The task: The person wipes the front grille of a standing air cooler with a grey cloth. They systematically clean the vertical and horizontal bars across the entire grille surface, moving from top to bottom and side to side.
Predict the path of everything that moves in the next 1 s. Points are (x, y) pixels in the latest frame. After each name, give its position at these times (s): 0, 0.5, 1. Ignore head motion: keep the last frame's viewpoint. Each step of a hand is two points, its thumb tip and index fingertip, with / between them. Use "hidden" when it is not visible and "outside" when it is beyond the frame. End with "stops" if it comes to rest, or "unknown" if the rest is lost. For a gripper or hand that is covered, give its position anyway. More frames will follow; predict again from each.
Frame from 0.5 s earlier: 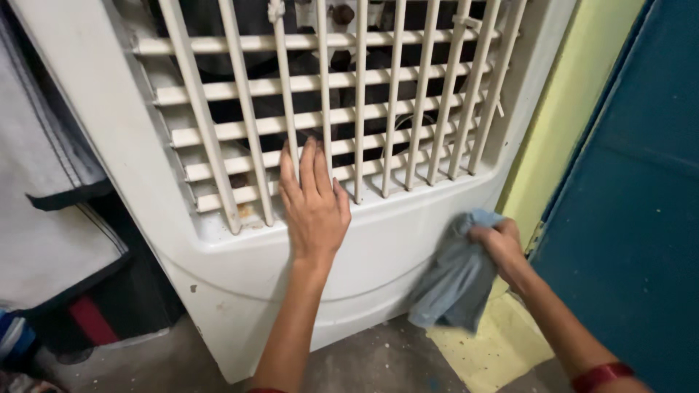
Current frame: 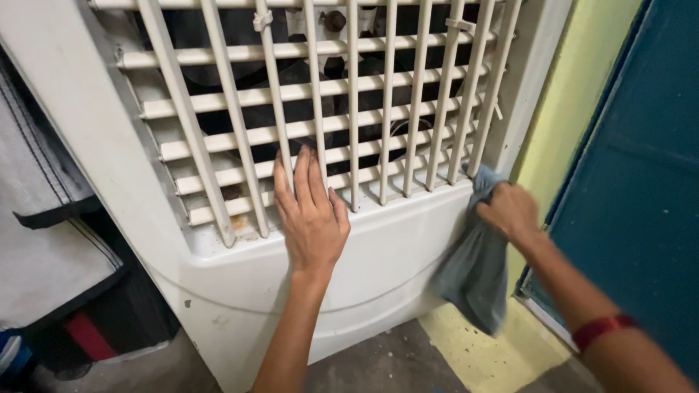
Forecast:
grey cloth: (476, 262) (433, 299) (466, 246)
left hand: (328, 194)/(310, 156) (333, 206)/(313, 161) (337, 210)/(317, 165)
right hand: (482, 203)/(493, 197) (438, 236)/(448, 230) (435, 199)/(451, 188)

